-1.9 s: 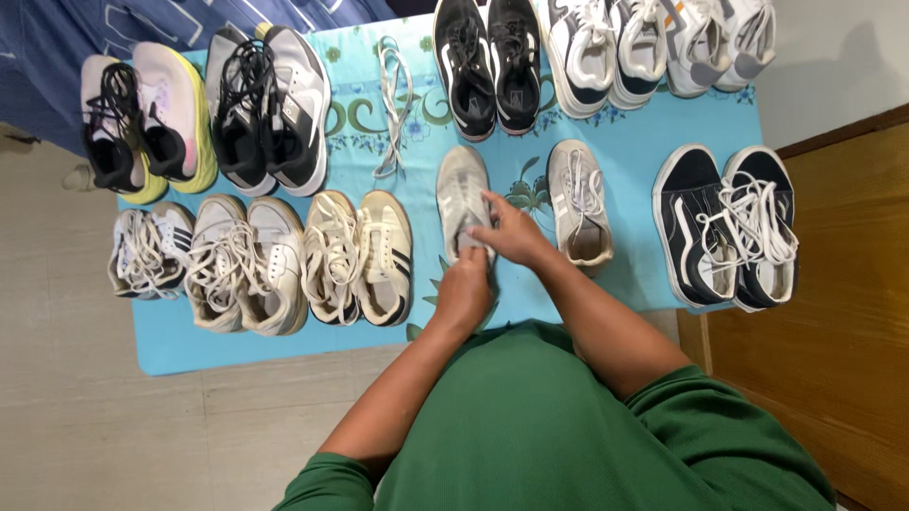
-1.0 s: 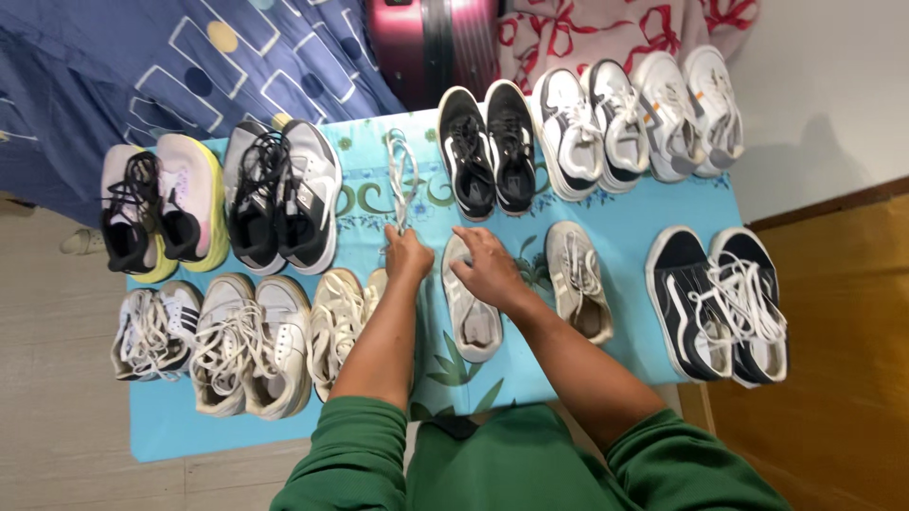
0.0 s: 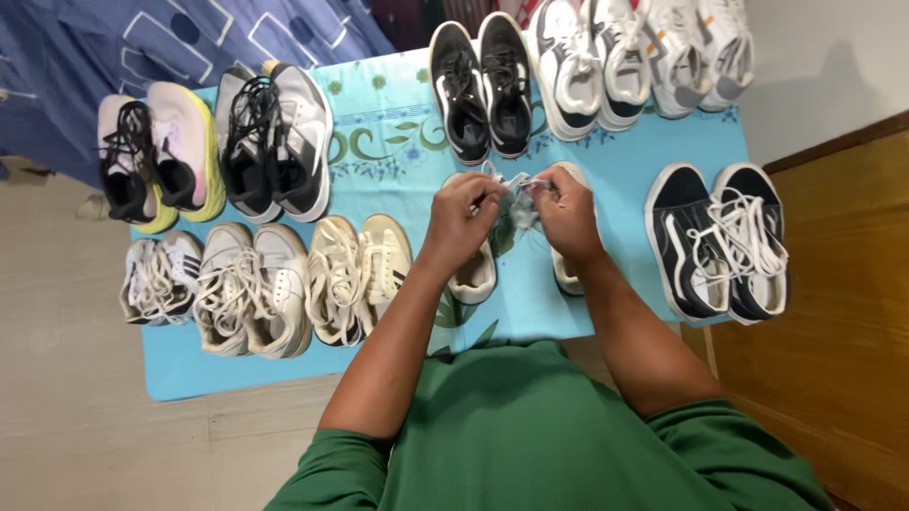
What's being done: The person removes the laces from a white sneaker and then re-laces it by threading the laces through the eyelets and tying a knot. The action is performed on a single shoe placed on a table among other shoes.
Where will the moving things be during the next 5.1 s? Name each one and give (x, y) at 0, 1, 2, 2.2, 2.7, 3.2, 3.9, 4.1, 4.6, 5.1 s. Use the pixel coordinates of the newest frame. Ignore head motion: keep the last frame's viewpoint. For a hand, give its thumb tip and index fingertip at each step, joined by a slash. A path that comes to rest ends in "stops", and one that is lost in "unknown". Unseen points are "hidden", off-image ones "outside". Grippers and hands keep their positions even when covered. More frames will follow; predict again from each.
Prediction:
white shoelace: (517, 196) (514, 231) (514, 242) (531, 225) (539, 218) (520, 233) (504, 245) (505, 241) (492, 234) (491, 234)
left hand: (492, 195)/(499, 187) (476, 199)/(478, 184) (499, 210)/(502, 189) (484, 203)/(487, 185) (492, 211)/(494, 193) (495, 211)/(502, 200) (477, 204)/(480, 192) (457, 200)/(454, 199) (469, 220)/(465, 219) (474, 223)/(465, 214)
right hand: (533, 189)/(531, 191) (537, 180)/(531, 181) (520, 214)/(506, 199) (561, 193)/(556, 182) (561, 177)/(547, 180) (532, 202)/(517, 180) (493, 204)/(493, 210) (492, 196)/(497, 201) (476, 199)/(481, 200) (479, 200)/(483, 199)

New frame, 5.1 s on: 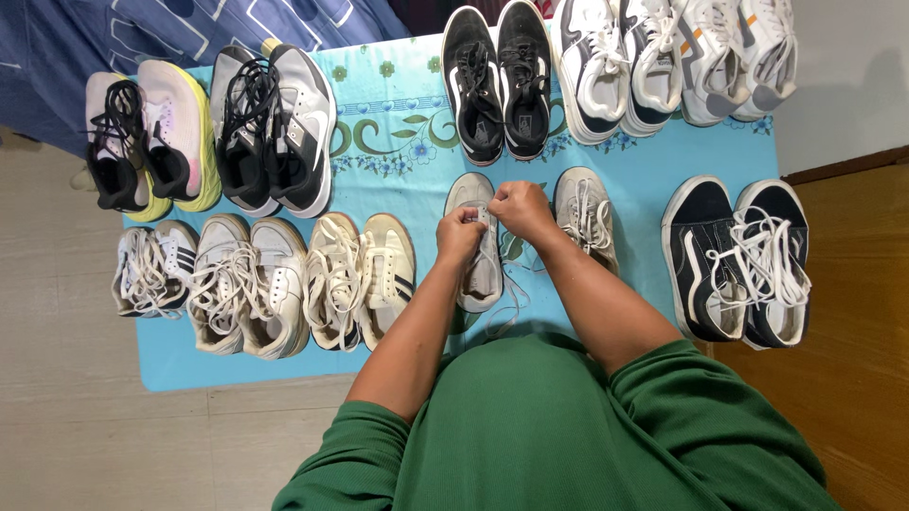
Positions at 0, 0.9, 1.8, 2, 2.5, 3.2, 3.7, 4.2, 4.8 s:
left hand: (485, 225)/(477, 213) (480, 222)/(486, 216) (485, 218)/(481, 216) (481, 217)/(477, 217) (464, 220)/(456, 218) (455, 213)/(450, 217) (453, 211)/(452, 214) (486, 245)/(459, 221) (460, 222)/(463, 214)
right hand: (493, 204)/(498, 203) (495, 208)/(497, 205) (490, 207)/(494, 211) (490, 211)/(496, 210) (480, 213)/(475, 202) (470, 223)/(462, 219) (467, 221)/(465, 219) (472, 203)/(471, 202) (476, 225)/(481, 222)

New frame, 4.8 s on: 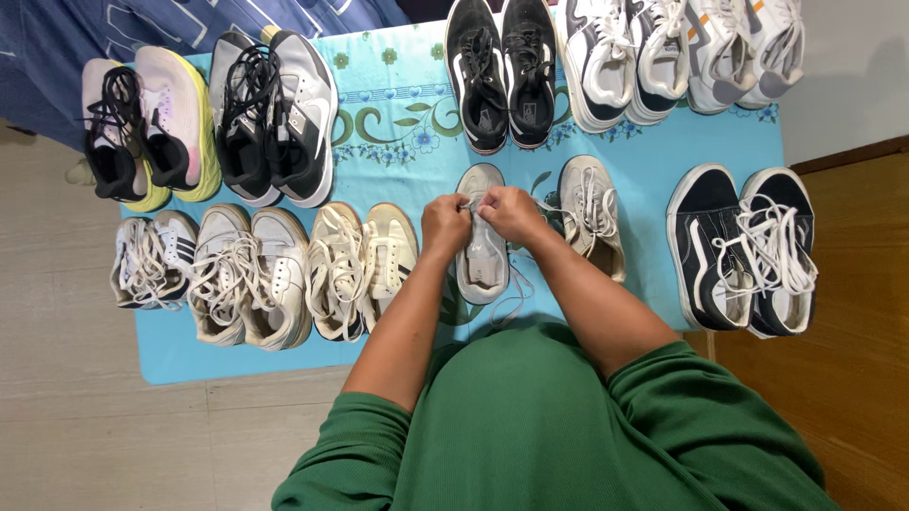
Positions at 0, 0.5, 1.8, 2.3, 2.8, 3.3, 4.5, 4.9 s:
white shoelace: (508, 227) (504, 217) (479, 204) (492, 203) (456, 200) (465, 207) (449, 196) (414, 172)
left hand: (464, 206)/(466, 198) (463, 208)/(463, 198) (425, 201)/(425, 210) (461, 207)/(456, 210) (380, 180)/(375, 174) (471, 207)/(461, 205) (433, 158)/(432, 163) (305, 122)/(297, 124)
right hand: (480, 209)/(485, 206) (478, 199)/(483, 201) (487, 221)/(503, 194) (492, 225)/(515, 217) (496, 226)/(518, 223) (503, 202)/(512, 189) (499, 221)/(512, 190) (505, 226)/(520, 198)

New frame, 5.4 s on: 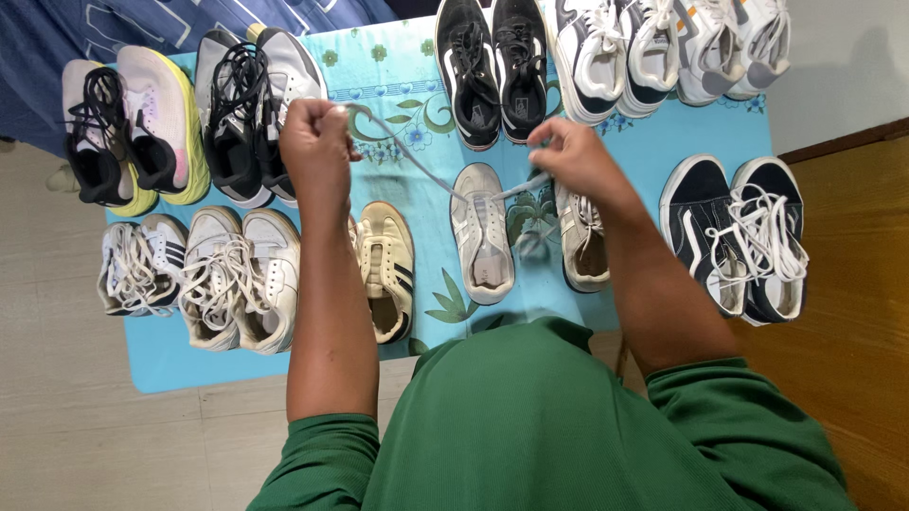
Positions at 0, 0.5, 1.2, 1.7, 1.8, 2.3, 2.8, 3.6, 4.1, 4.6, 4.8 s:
white shoelace: (462, 192) (513, 170) (487, 177) (483, 187) (484, 188) (482, 185) (482, 185) (480, 177) (517, 130) (526, 154) (524, 152)
left hand: (338, 108)/(336, 113) (396, 33)/(395, 22) (467, 192)/(462, 177) (450, 196)/(444, 199) (457, 205)/(449, 203) (472, 196)/(456, 190) (450, 195)/(438, 200) (410, 108)/(415, 100) outside outside outside
right hand: (536, 156)/(534, 141) (568, 36)/(562, 7) (499, 204)/(521, 206) (496, 220)/(515, 213) (494, 211)/(514, 196) (496, 200)/(517, 201) (490, 212)/(510, 211) (531, 90)/(524, 97) outside outside outside

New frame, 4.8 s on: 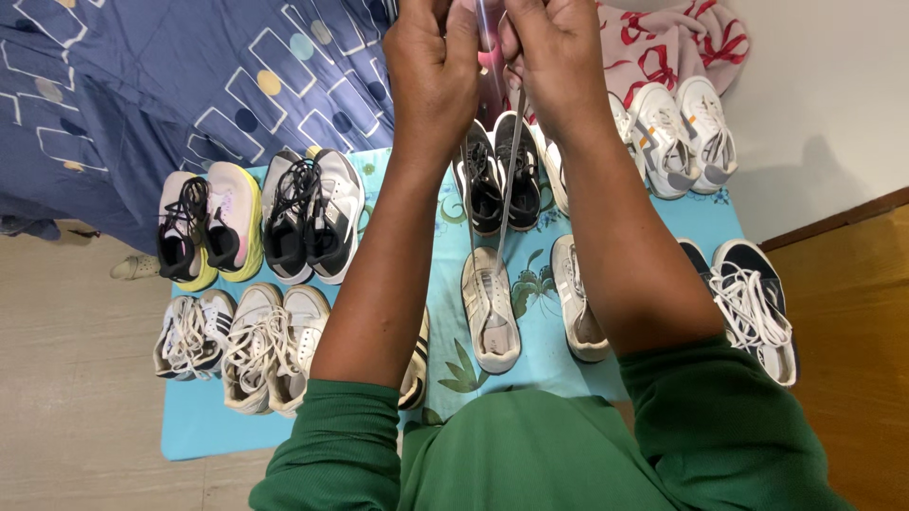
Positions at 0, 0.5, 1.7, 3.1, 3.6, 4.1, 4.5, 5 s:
off-white and grey sneaker: (490, 309) (490, 309) (501, 284) stops
white shoelace: (508, 192) (508, 179) (470, 251) (475, 261) (475, 265) (476, 264) (470, 268) (477, 259)
left hand: outside outside (498, 275)/(477, 249) (482, 277)/(483, 269) (478, 282)/(485, 272) (482, 277)/(487, 271) (463, 266)/(460, 272) (481, 272)/(484, 265)
right hand: outside/(501, 25) outside/(533, 6) (514, 258)/(521, 261) (497, 268)/(502, 267) (497, 263)/(500, 266) (494, 264)/(498, 266) (496, 279)/(499, 262) (503, 283)/(510, 262)

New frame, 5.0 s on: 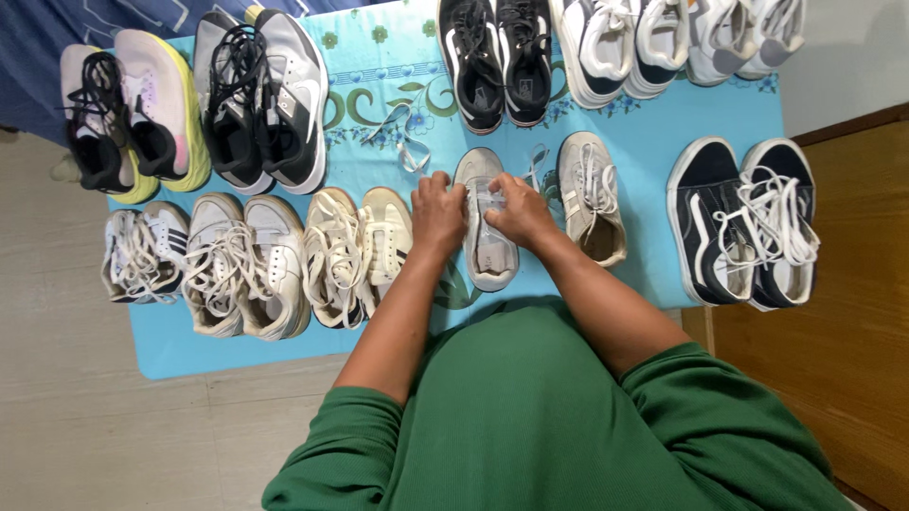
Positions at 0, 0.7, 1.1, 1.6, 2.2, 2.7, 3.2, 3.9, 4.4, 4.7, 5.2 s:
left hand: (461, 202)/(463, 194) (460, 198)/(463, 189) (388, 197)/(389, 198) (441, 202)/(444, 199) (457, 199)/(459, 192) (444, 212)/(442, 200) (465, 193)/(462, 189) (469, 191)/(463, 194) (461, 194)/(456, 202) (453, 196)/(445, 183) (451, 199)/(448, 189)
right hand: (486, 213)/(494, 187) (491, 218)/(514, 191) (494, 220)/(522, 200) (490, 220)/(520, 209) (493, 219)/(522, 212) (491, 218)/(515, 204) (482, 189)/(484, 182) (486, 189)/(487, 182) (484, 203)/(488, 179) (484, 207)/(488, 182) (490, 200)/(488, 188)

